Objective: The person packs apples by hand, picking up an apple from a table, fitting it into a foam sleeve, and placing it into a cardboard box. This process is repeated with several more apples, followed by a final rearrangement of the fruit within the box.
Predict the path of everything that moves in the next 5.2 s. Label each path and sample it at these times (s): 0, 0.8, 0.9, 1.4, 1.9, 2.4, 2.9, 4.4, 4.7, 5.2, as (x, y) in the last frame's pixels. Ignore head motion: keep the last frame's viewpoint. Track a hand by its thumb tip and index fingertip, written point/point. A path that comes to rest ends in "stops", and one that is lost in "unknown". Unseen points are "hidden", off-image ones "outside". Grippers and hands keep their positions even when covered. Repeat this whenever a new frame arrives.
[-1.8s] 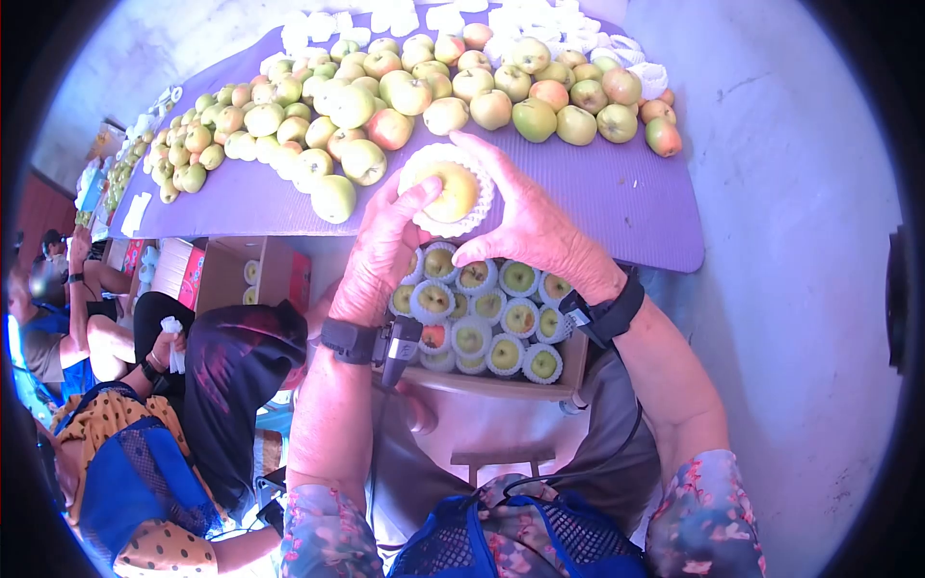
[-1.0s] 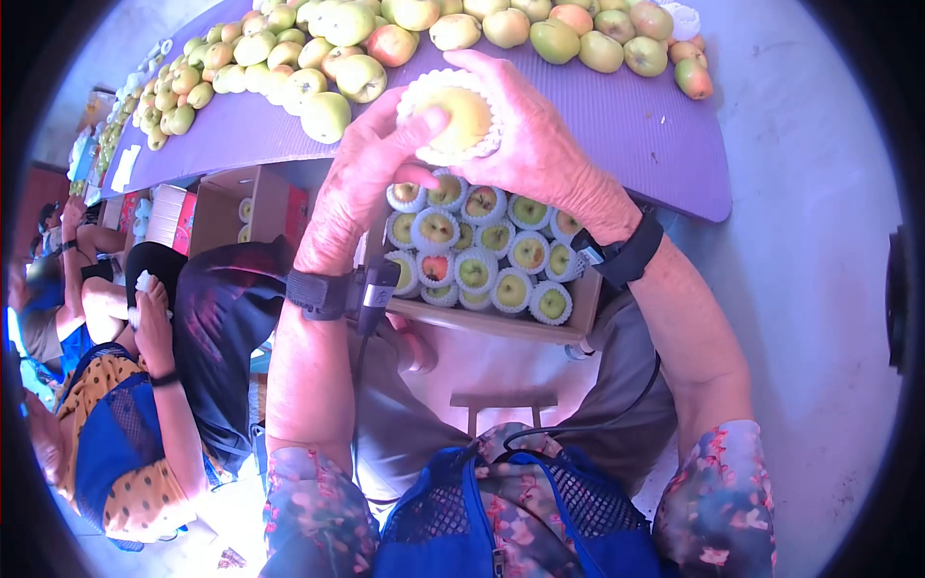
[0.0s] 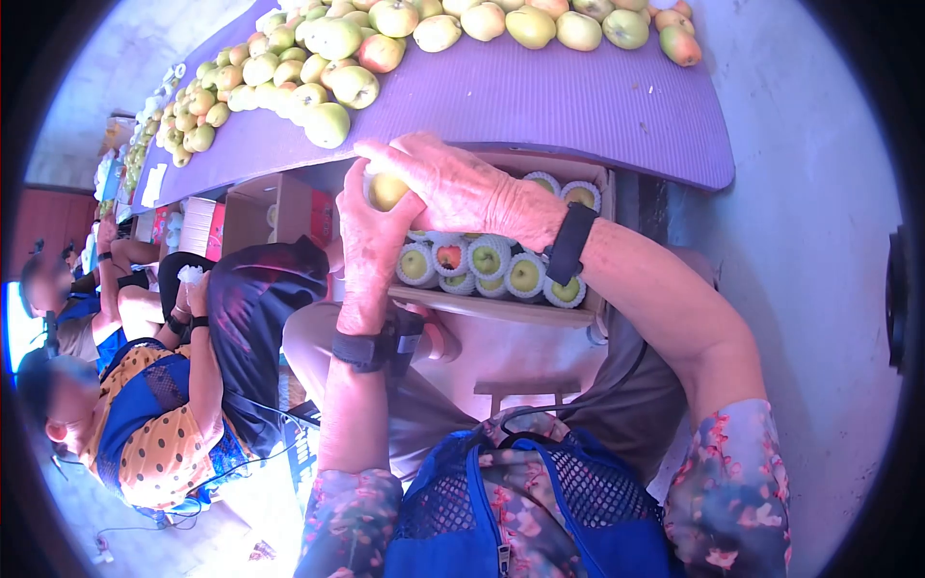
yellow apple in white foam sleeve: (387, 189) (415, 217) (428, 215) (451, 215) (493, 236) (482, 230) (474, 224) stops
left hand: (419, 194)/(369, 164) (442, 219)/(396, 195) (458, 222)/(398, 191) (479, 234)/(431, 186) (449, 224)/(414, 213) (441, 222)/(425, 211) (435, 226)/(422, 213) (433, 221)/(428, 208) stops
right hand: (418, 211)/(368, 148) (439, 215)/(444, 184) (442, 222)/(448, 194) (453, 221)/(452, 200) (490, 232)/(492, 229) (481, 227)/(488, 224) (474, 222)/(481, 218) (485, 222)/(491, 214) (482, 220)/(484, 215) (481, 227)/(492, 218)

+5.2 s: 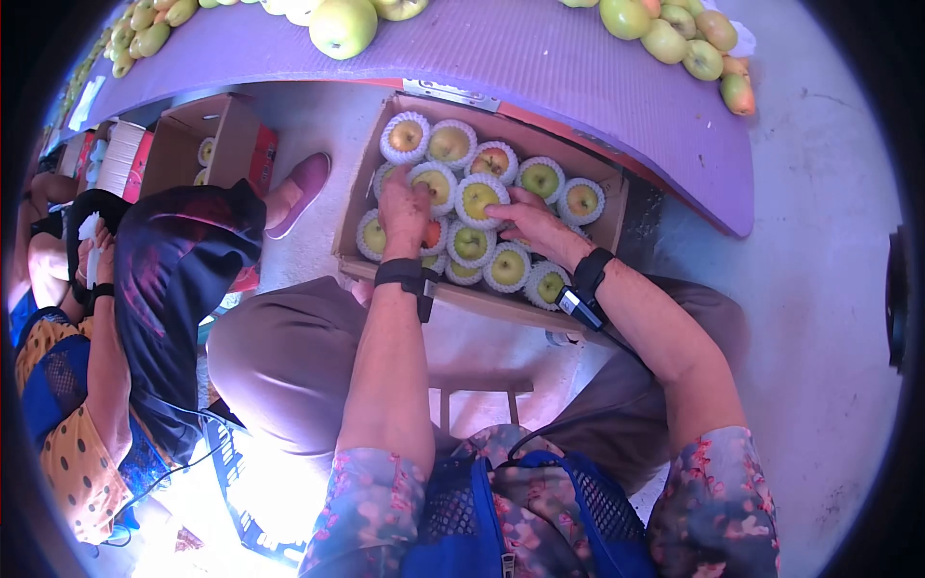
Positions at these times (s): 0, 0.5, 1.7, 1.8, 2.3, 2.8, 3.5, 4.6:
left hand: (421, 184)/(408, 166) (396, 172)/(387, 165) (399, 38)/(397, 36) (403, 35)/(399, 33) (470, 37)/(466, 30) (531, 58)/(525, 47) (577, 84)/(569, 73) (551, 76)/(547, 62)
right hand: (485, 207)/(490, 197) (522, 234)/(526, 207) (492, 225)/(497, 188) (492, 228)/(497, 189) (501, 232)/(503, 197) (538, 235)/(536, 202) unknown

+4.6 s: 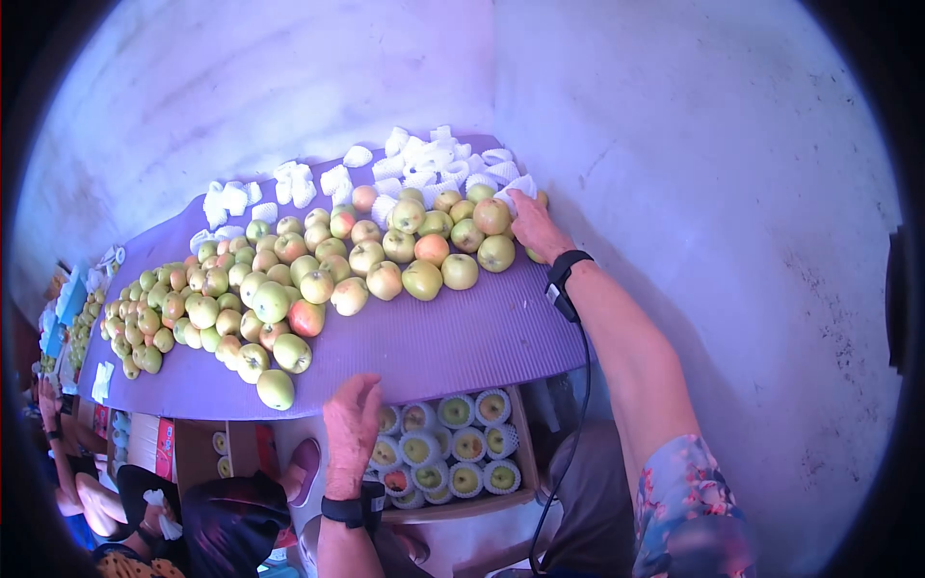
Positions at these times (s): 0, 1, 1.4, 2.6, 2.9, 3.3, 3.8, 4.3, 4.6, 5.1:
yellow-green apple: (422, 280) (422, 280) (422, 280) (422, 280) (419, 280) (413, 297) (421, 320) (392, 335) (372, 364) (381, 360)
white foam net sleeve: (517, 192) (392, 386) (396, 381) (367, 390) (361, 389) (358, 384) (354, 377) (364, 370) (360, 372) (360, 364)
left hand: (376, 392)/(373, 382) (369, 380)/(363, 375) (372, 378)/(360, 381) (341, 386)/(334, 383) (335, 386)/(328, 383) (333, 385)/(324, 378) (336, 383)/(319, 380) (346, 379)/(331, 377) (356, 378)/(345, 375) (352, 373)/(345, 374)
right hand: (520, 217)/(510, 190) (390, 365)/(389, 333) (392, 373)/(389, 356) (404, 311)/(407, 273) (424, 299)/(424, 257) (416, 313)/(413, 281) (425, 333)/(419, 302) (398, 362)/(396, 313) (377, 388)/(372, 340) (380, 383)/(379, 342)

